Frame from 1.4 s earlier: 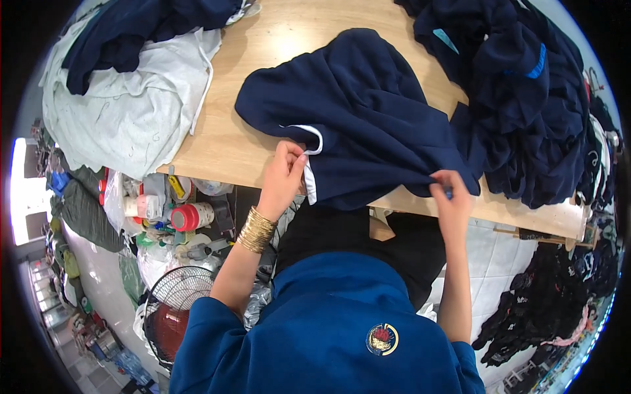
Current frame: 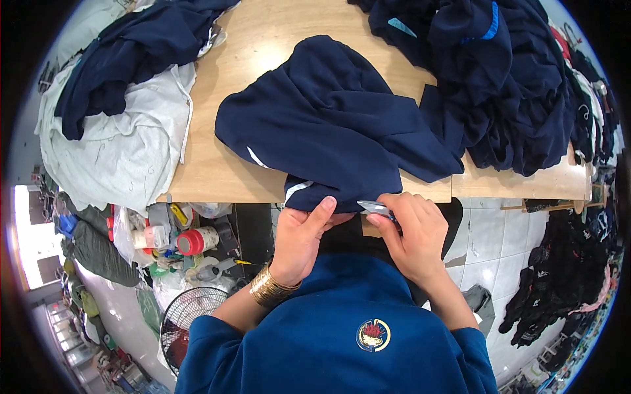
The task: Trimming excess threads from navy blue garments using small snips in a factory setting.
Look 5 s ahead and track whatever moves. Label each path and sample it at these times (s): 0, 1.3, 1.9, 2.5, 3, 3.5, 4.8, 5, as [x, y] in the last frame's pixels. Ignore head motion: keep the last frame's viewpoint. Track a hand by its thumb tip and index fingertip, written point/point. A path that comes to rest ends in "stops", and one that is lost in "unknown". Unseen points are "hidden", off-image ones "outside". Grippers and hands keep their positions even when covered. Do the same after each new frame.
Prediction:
navy shorts with white stripe: [335, 126] [339, 125] [334, 127] [327, 129] [321, 128] stops
blue-handled thread snips: [382, 210] [374, 206] [392, 232] [398, 218] [420, 223] [424, 218] [396, 153] [399, 155]
left hand: [329, 198]/[340, 186] [333, 197]/[348, 189] [343, 208]/[357, 195] [345, 215]/[351, 198] [288, 187]/[311, 175] [281, 189]/[307, 176] [317, 191]/[332, 185] [332, 192]/[342, 193]
right hand: [369, 217]/[383, 201] [363, 211]/[377, 199] [365, 205]/[372, 192] [380, 203]/[382, 177] [402, 204]/[391, 191] [405, 198]/[395, 184] [362, 156]/[365, 164] [362, 166]/[368, 166]

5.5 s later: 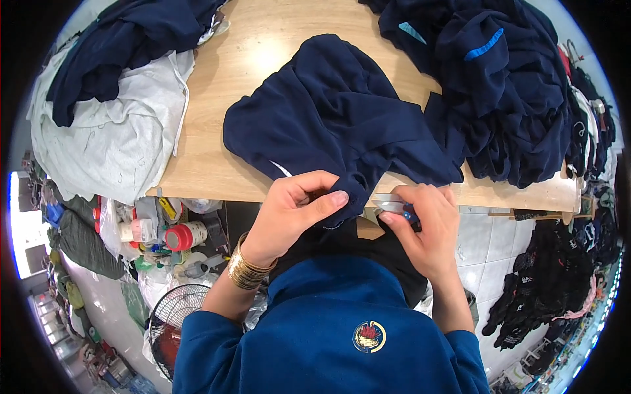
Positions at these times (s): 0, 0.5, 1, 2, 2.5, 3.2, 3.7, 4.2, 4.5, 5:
navy shorts with white stripe: [335, 126] [338, 125] [340, 124] [341, 126] [340, 127] [342, 127] [339, 128] [336, 133] [339, 131] [342, 140]
blue-handled thread snips: [400, 210] [389, 207] [392, 206] [393, 209] [387, 214] [391, 215] [454, 249] [410, 226] [431, 167] [454, 155]
left hand: [343, 194]/[351, 192] [349, 199]/[355, 195] [350, 200]/[355, 194] [352, 198]/[350, 198] [358, 201]/[347, 209] [358, 200]/[346, 211] [299, 205]/[296, 208] [316, 210]/[313, 213] [337, 221]/[336, 216] [326, 204]/[337, 193]
right hand: [379, 215]/[395, 194] [374, 215]/[390, 196] [378, 213]/[394, 196] [386, 215]/[399, 199] [382, 221]/[394, 203] [386, 224]/[399, 206] [440, 257]/[441, 244] [381, 221]/[386, 194] [398, 167]/[397, 164] [437, 147]/[436, 149]

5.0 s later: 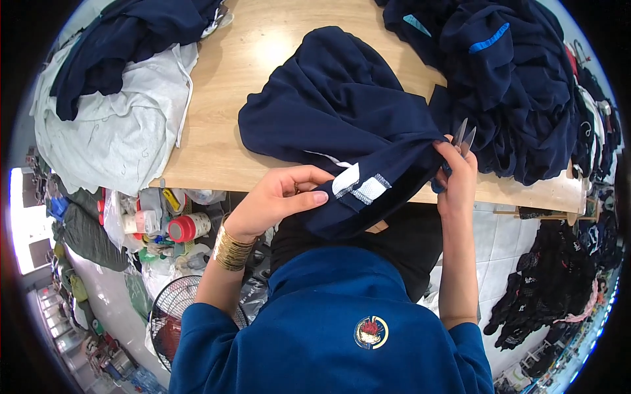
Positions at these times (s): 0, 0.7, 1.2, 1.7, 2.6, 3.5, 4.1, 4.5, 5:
navy shorts with white stripe: [343, 130] [345, 128] [342, 117] [349, 119] [362, 122] [349, 119] [377, 134] [360, 144] [361, 142]
blue-handled thread snips: [457, 148] [460, 152] [438, 154] [439, 188] [409, 197] [413, 200] [542, 192] [552, 183] [479, 144]
left hand: [326, 194]/[338, 184] [318, 195]/[329, 182] [375, 199]/[377, 176] [373, 190]/[376, 189] [372, 191]/[375, 188] [378, 239]/[388, 221] [256, 103]/[253, 96] [201, 90]/[195, 80] [273, 114]/[260, 95]
right hand: [440, 139]/[439, 141] [439, 146]/[437, 147] [415, 153]/[411, 156] [410, 198]/[431, 154] [393, 203]/[409, 190] [393, 205]/[398, 200] [528, 170]/[529, 165] [543, 169]/[544, 167] [472, 135]/[473, 129]

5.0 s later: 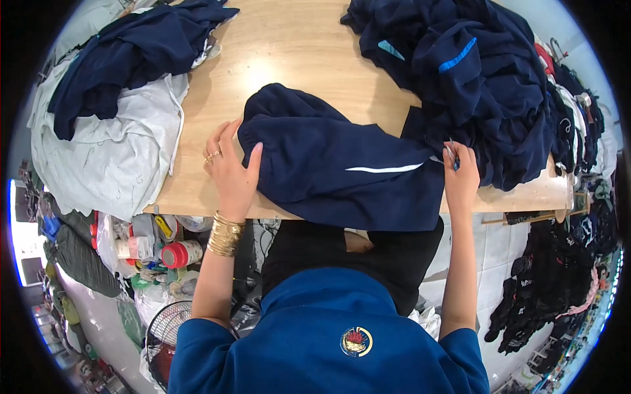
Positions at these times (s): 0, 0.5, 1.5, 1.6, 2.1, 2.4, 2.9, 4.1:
blue-handled thread snips: [454, 158] [384, 187] [392, 186] [387, 179] [376, 182] [376, 181] [377, 182] [390, 200]
left hand: [258, 145]/[246, 127] [344, 178]/[344, 170] [344, 178]/[341, 168] [346, 183]/[344, 175] [349, 182]/[349, 174] stops
right hand: [446, 150]/[447, 145] [381, 185]/[382, 174] [383, 186]/[384, 173] [376, 183]/[386, 163] [369, 186]/[379, 172] [369, 186]/[379, 172] [369, 185]/[378, 173] [369, 186]/[374, 170]

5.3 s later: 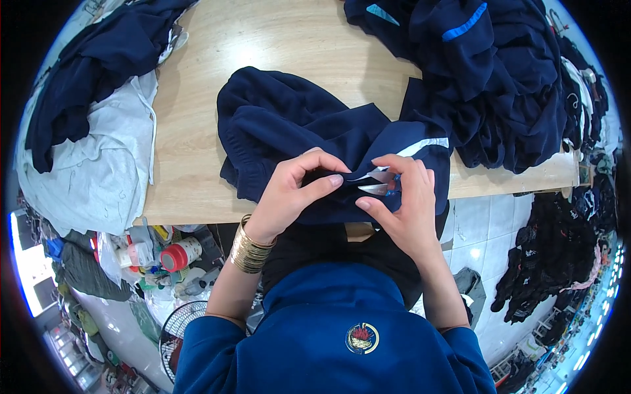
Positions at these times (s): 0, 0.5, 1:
blue-handled thread snips: [383, 183] [382, 211] [393, 199]
right hand: [358, 198]/[376, 168] [366, 182]/[369, 179] [361, 197]/[381, 175]

